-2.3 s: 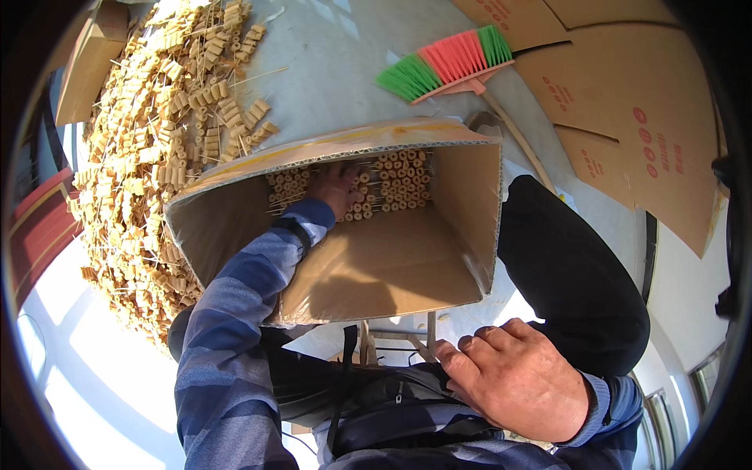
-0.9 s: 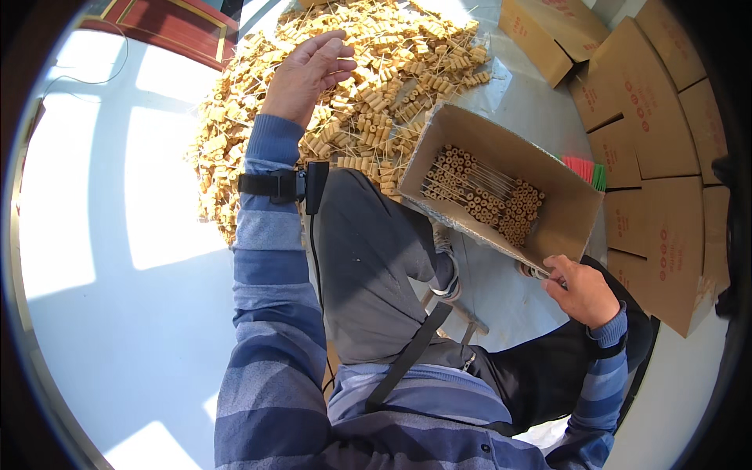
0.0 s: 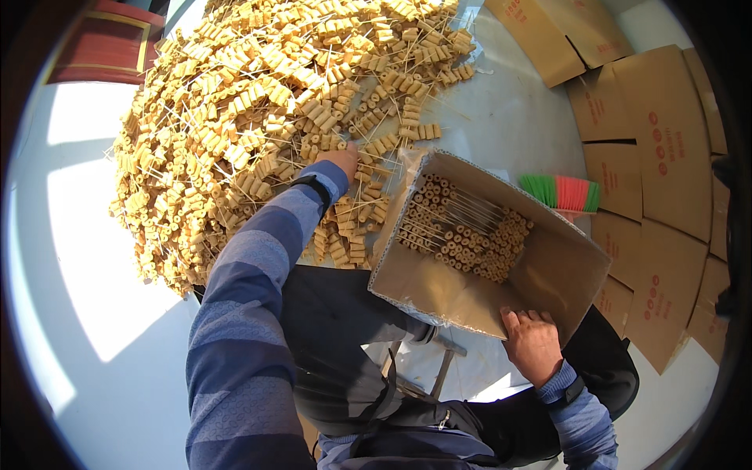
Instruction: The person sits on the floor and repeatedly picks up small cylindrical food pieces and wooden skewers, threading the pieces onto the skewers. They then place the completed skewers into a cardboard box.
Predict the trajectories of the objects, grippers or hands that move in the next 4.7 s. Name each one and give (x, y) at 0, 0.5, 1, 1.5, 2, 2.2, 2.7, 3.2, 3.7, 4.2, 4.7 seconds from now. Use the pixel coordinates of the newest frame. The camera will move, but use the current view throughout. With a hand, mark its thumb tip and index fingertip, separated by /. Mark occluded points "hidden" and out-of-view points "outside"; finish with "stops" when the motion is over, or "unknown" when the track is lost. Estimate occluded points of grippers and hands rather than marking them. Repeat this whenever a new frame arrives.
open cardboard box: (484, 244) (504, 227) (512, 228) stops
bunch of food roll skewers: hidden (348, 110) (296, 48) (625, 246) (661, 352) (673, 355) (693, 316) (656, 324) (670, 320) (668, 279) (631, 272)
left hand: (347, 177)/(347, 151) (344, 171)/(345, 164) (304, 88)/(294, 99) (546, 163)/(581, 199) (619, 367)/(639, 346) (624, 382)/(646, 359) (613, 371)/(601, 363) (615, 370)/(584, 382) (514, 331)/(507, 321) (372, 212)/(372, 197) (320, 201)/(322, 207)
right hand: (506, 341)/(508, 313) (533, 320)/(533, 304) (520, 328)/(526, 303) (555, 381)/(530, 318) (634, 383)/(627, 346) (651, 389)/(645, 365) (666, 340)/(653, 331) (631, 359)/(606, 356) (636, 340)/(615, 337) (638, 306)/(617, 312) (600, 310)/(578, 320)

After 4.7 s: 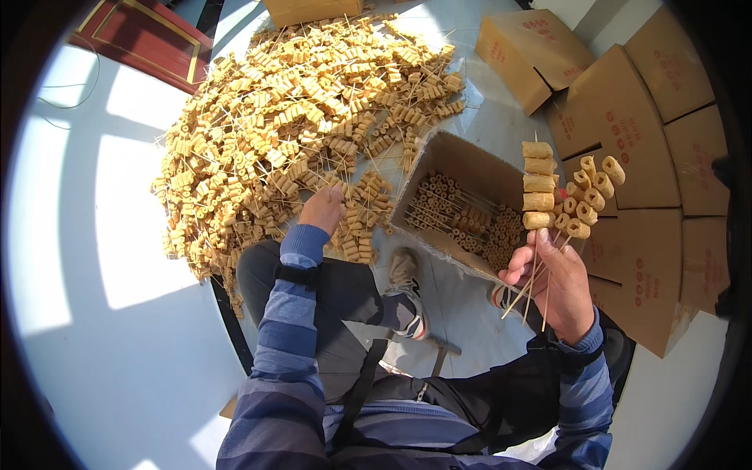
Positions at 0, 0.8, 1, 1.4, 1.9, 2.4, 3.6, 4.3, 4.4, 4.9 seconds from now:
bunch of food roll skewers: (564, 194) (593, 228) (599, 226) (573, 243) (535, 264) (522, 273) (512, 278) (508, 289) (508, 292) (506, 307)
left hand: (339, 190)/(340, 199) (510, 340)/(524, 332) (500, 354)/(517, 344) (529, 268)/(519, 216) (477, 223)/(513, 204) (464, 232)/(517, 207) (477, 251)/(518, 234) (452, 254)/(522, 239) (449, 265)/(522, 240) (444, 304)/(534, 255)
right hand: (548, 230)/(531, 242) (569, 262)/(554, 267) (567, 265)/(554, 271) (551, 287)/(533, 294) (536, 299)/(496, 305) (519, 315)/(490, 343) (510, 310)/(488, 347) (517, 329)/(478, 354) (518, 331)/(475, 358) (513, 342)/(469, 381)

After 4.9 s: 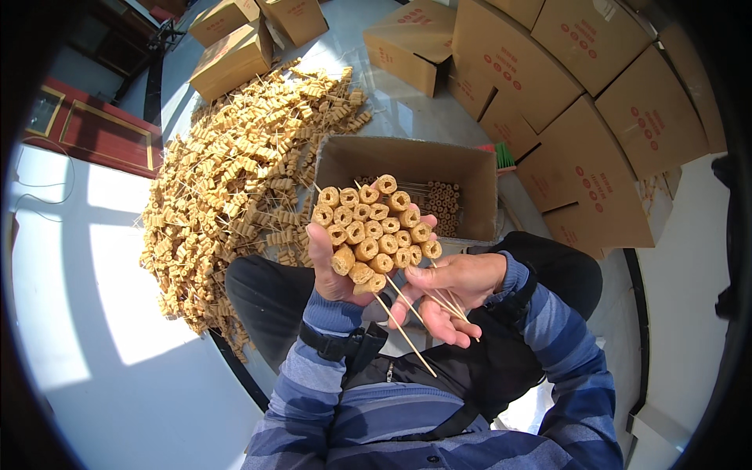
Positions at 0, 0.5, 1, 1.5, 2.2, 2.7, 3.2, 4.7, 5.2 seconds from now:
bunch of food roll skewers: (376, 233) (366, 213) (389, 207) (384, 169) (385, 161) (307, 148) (319, 151) (423, 191) (413, 206)
left hand: (293, 230)/(388, 185) (327, 211)/(359, 165) (386, 226)/(398, 186) (396, 189)/(377, 141) (379, 187)/(373, 136) (313, 166)/(303, 135) (321, 171)/(311, 135) (413, 213)/(425, 163) (411, 227)/(408, 185)
right hand: (408, 265)/(394, 321) (399, 270)/(429, 165) (394, 253)/(420, 181) (440, 245)/(454, 210) (455, 208)/(458, 201) (422, 204)/(414, 198) (424, 208)/(416, 203) (411, 222)/(408, 220) (404, 230)/(401, 225)

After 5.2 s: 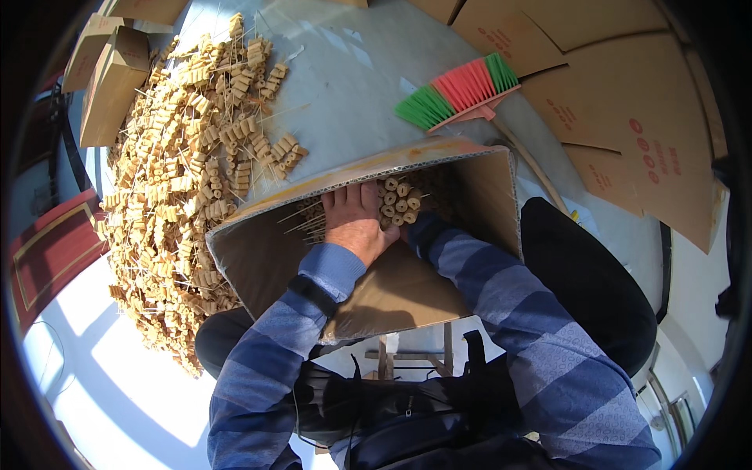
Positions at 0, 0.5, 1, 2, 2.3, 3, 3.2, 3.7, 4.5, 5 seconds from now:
bunch of food roll skewers: (385, 202) (377, 192) (383, 194) (383, 184) (383, 184) (372, 184) (365, 185) (368, 195) (366, 197) (361, 194)
left hand: (391, 230)/(368, 173) (381, 212)/(363, 165) (375, 208)/(369, 177) (378, 202)/(376, 162) (379, 204)/(376, 164) (347, 202)/(363, 172) (332, 208)/(335, 198) (351, 220)/(349, 214) (347, 217)/(348, 220) (340, 215)/(338, 217)
right hand: (383, 208)/(378, 198) (384, 212)/(382, 206) (395, 229)/(396, 231) (401, 219)/(407, 221) (401, 209)/(404, 209) (387, 183)/(391, 163) (389, 182)/(398, 169) (385, 182)/(386, 161) (378, 188)/(380, 169) (382, 185)/(388, 173)

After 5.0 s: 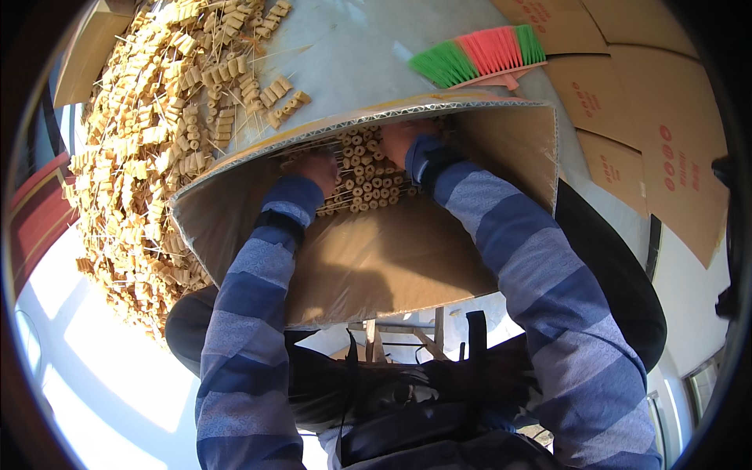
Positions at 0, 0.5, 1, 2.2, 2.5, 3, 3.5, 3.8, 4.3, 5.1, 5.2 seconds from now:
left hand: (333, 173)/(331, 175) (338, 185)/(336, 176) (343, 184)/(341, 179) (337, 190)/(339, 177) (335, 190)/(345, 177) (342, 181)/(340, 176) (341, 184)/(344, 178) (341, 184)/(342, 178) stops
right hand: (385, 142)/(391, 130) (381, 146)/(386, 125) (417, 164)/(417, 161) (409, 155)/(408, 155) (401, 160)/(408, 157) (402, 159)/(406, 156) (386, 153)/(414, 161) (379, 145)/(408, 156) (386, 154)/(404, 160) (386, 147)/(402, 162) (386, 148)/(402, 161)

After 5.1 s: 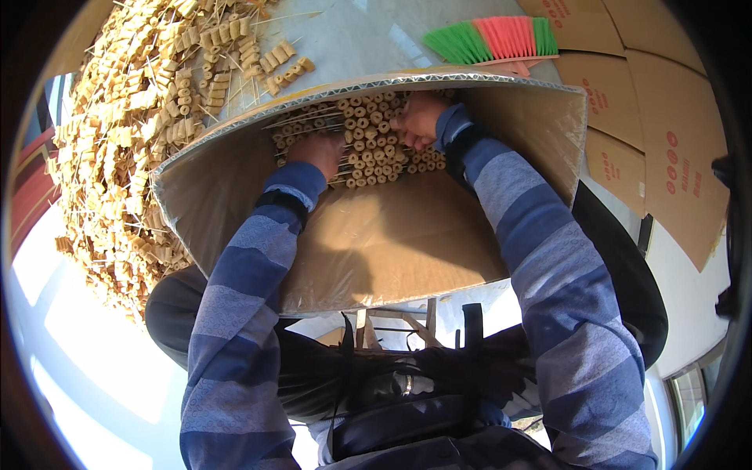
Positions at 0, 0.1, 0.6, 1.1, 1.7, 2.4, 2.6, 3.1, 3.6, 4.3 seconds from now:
left hand: (336, 151)/(336, 150) (336, 152)/(336, 151) (331, 154)/(335, 152) (361, 157)/(337, 148) (355, 137)/(349, 99) (351, 130)/(350, 101) (351, 130)/(352, 102) (339, 194)/(334, 192) (348, 192)/(344, 190) (348, 122)/(339, 107)
right hand: (390, 121)/(405, 138) (390, 122)/(406, 137) (391, 125)/(414, 138) (384, 124)/(407, 136) (385, 122)/(397, 125) (401, 158)/(421, 155) (399, 152)/(417, 149) (403, 164)/(420, 166) (414, 164)/(419, 166) (390, 120)/(416, 137)

